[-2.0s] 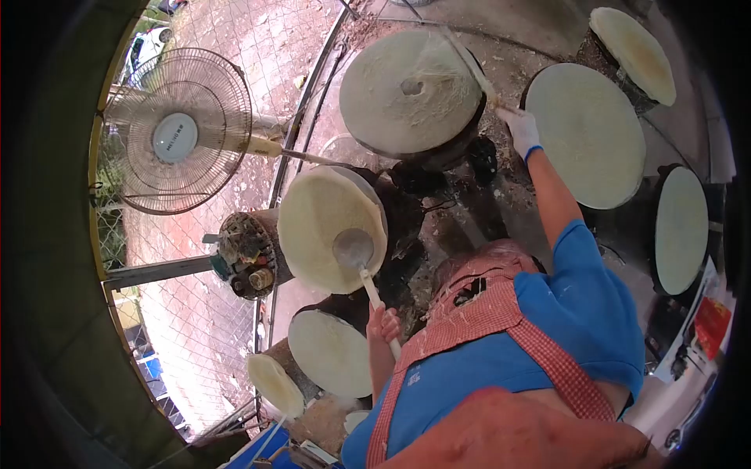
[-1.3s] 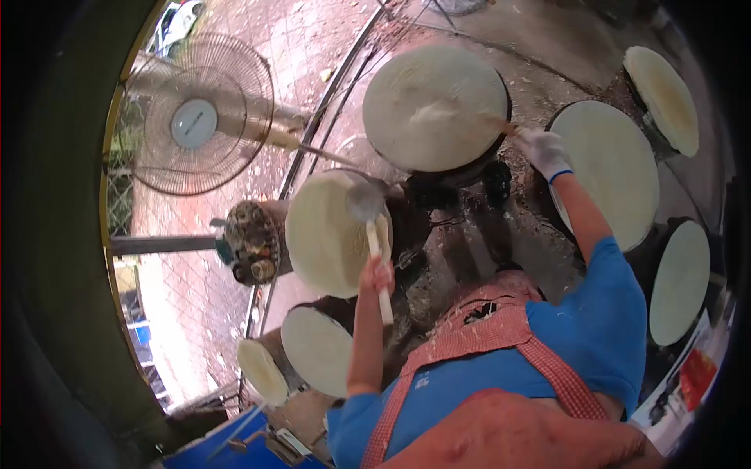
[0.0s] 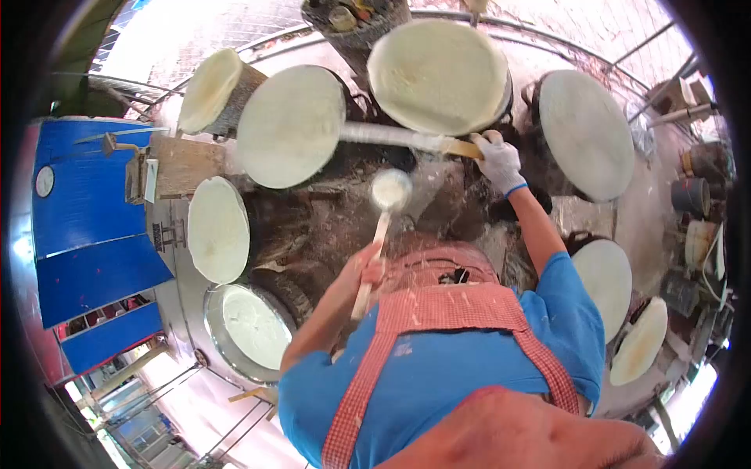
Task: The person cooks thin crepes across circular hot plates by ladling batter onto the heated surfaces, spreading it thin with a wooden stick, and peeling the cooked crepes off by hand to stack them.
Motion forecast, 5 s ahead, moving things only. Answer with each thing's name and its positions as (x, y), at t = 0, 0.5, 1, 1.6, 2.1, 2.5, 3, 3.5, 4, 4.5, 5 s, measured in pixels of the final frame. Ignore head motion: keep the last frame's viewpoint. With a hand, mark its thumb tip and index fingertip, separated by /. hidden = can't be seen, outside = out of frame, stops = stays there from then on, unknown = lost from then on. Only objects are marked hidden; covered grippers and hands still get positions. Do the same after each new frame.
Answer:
metal ladle with wooden handle: (383, 225) (335, 285) (284, 312) (262, 308) (246, 306) (268, 345) (292, 370) (256, 330) (253, 310) (244, 339) (280, 352)
long wooden spreading stick: (411, 138) (421, 62) (216, 58) (223, 44) (226, 37) (209, 249) (187, 288) (193, 152) (231, 36) (182, 164) (257, 326)
thin round crepe: (438, 76) (422, 50) (311, 35) (188, 91) (200, 101) (200, 101) (200, 101) (200, 101) hidden hidden hidden
thin round crepe: (218, 230) (218, 230) (218, 230) (218, 230) (218, 230) (218, 230) (195, 232) (152, 142) (205, 95) stops
left hand: (376, 245)/(381, 248) (335, 301)/(341, 291) (292, 325)/(294, 316) (267, 320)/(265, 306) (251, 319)/(254, 307) (274, 354)/(274, 343) (300, 380)/(299, 372) (262, 341)/(258, 329) (256, 323)/(259, 311) (253, 345)/(251, 334) (283, 350)/(287, 354)
right hand: (476, 159)/(476, 143) (475, 49)/(468, 38) (244, 11)/(249, 4) (207, 57)/(208, 54) (237, 60)/(252, 55) (234, 241)/(229, 233) (203, 258)/(202, 250) (128, 108)/(133, 105) (234, 65)/(241, 66) (196, 159)/(200, 150) (257, 312)/(256, 299)

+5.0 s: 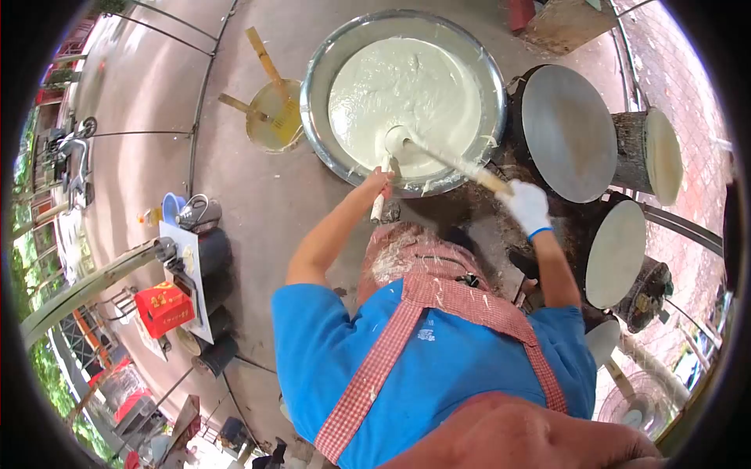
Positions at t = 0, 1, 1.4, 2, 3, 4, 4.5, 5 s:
metal ladle with wooden handle: (387, 162) (380, 91) (471, 169) (580, 126) (478, 119) (464, 168) (457, 188) (429, 205)
long wooden spreading stick: (458, 163) (477, 138) (516, 223) (604, 185) (588, 136) (585, 142) (587, 149) (583, 139)
left hand: (393, 169)/(387, 177) (372, 103)/(366, 110) (468, 164)/(481, 177) (576, 141)/(576, 120) (463, 145)/(469, 119) (466, 202)/(454, 174) (463, 216)/(454, 203) (436, 229)/(428, 223)
right hand: (497, 196)/(510, 195) (514, 219)/(518, 210) (524, 278)/(529, 268) (585, 233)/(590, 229) (578, 179)/(577, 175) (591, 192)/(585, 186) (605, 194)/(599, 192) (604, 174)/(600, 174)

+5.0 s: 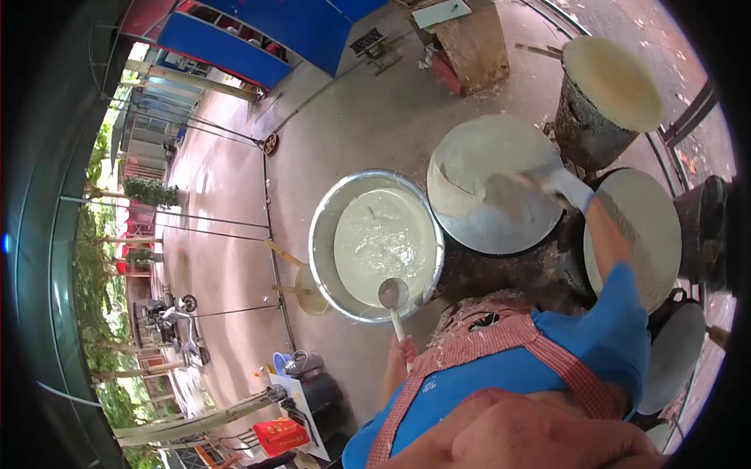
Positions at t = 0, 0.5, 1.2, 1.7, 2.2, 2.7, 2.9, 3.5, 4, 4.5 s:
metal ladle with wooden handle: (398, 324) (395, 339) (368, 340) (365, 344) (381, 340) (406, 330) (411, 333) (388, 338) (393, 317) (455, 238)
long wooden spreading stick: (499, 183) (471, 168) (459, 258) (506, 267) (538, 222) (508, 243) (559, 198) (520, 231) (519, 211) (531, 238)
left hand: (409, 338)/(404, 336) (407, 351)/(403, 350) (369, 356)/(368, 355) (363, 364)/(376, 358) (377, 361)/(373, 371) (398, 348)/(391, 357) (404, 353)/(397, 362) (386, 346)/(382, 355) (385, 328)/(387, 332) (463, 242)/(463, 245)
right hand: (543, 192)/(542, 194) (528, 183)/(528, 186) (476, 305)/(484, 297) (510, 304)/(516, 300) (541, 270)/(545, 267) (532, 286)/(538, 281) (565, 237)/(567, 233) (522, 271)/(521, 268) (548, 253)/(553, 246) (546, 286)/(553, 280)

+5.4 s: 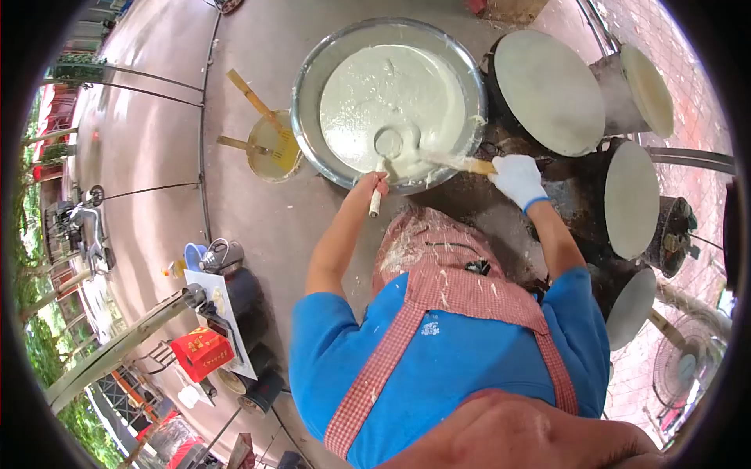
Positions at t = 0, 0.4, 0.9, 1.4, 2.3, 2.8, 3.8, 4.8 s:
metal ladle with wooden handle: (381, 168) (376, 146) hidden (508, 106) (635, 316) (678, 317) (623, 257) (604, 274)
long wooden spreading stick: (452, 162) (448, 157) hidden (562, 177) (620, 358) (625, 352) (634, 344) (634, 319)
left hand: (383, 175)/(380, 180) (376, 139)/(378, 150) unknown
right hand: (489, 177)/(503, 170) (487, 208)/(499, 202) (609, 85)/(625, 68) (558, 265)/(556, 255) (594, 371)/(594, 372) (605, 356)/(603, 354) (612, 359)/(614, 356) (617, 350)/(615, 344)

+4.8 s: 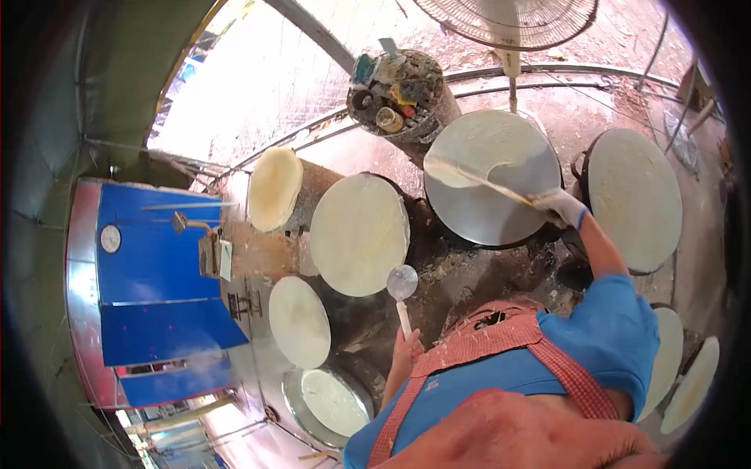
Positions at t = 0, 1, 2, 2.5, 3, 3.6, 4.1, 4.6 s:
metal ladle with wooden handle: (404, 314) (386, 346) (348, 372) (352, 362) (390, 342) (406, 328) (399, 317) (420, 254)
long wooden spreading stick: (487, 184) (550, 226) (485, 267) (521, 250) (521, 230) (492, 201) (538, 214) (536, 225)
left hand: (418, 331)/(411, 326) (398, 361)/(393, 357) (350, 383)/(348, 391) (352, 383)/(358, 368) (384, 364)/(391, 349) (400, 348)/(402, 348) (393, 340)/(403, 323) (423, 266)/(423, 259)
right hand: (540, 202)/(535, 202) (608, 250)/(607, 247) (489, 300)/(494, 295) (513, 288)/(521, 281) (523, 267)/(527, 259) (522, 241)/(523, 232) (550, 254)/(553, 245) (553, 254)/(558, 246)

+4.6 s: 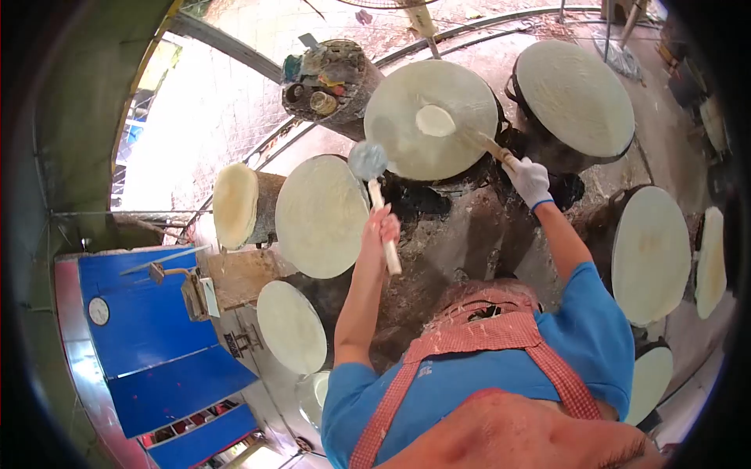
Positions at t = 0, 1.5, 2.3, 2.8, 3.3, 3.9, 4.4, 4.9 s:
metal ladle with wooden handle: (377, 199) (531, 323) (500, 312) (550, 301) (566, 290) (495, 356) (367, 434) (368, 441)
long wooden spreading stick: (483, 142) (634, 368) (606, 264) (679, 309) (710, 334) (667, 195) (340, 401) (369, 417)
thin round crepe: (651, 254) (651, 254) (655, 258) (729, 249) (713, 265) (713, 265) hidden hidden
left hand: (383, 209)/(382, 204) (520, 324)/(517, 336) (488, 319)/(487, 323) (539, 310)/(527, 325) (556, 299)/(566, 298) (496, 362)/(502, 354) (383, 440)/(377, 432) (362, 439)/(367, 438)
right hand: (511, 164)/(513, 155) (597, 407)/(601, 409) (640, 310)/(644, 304) unknown

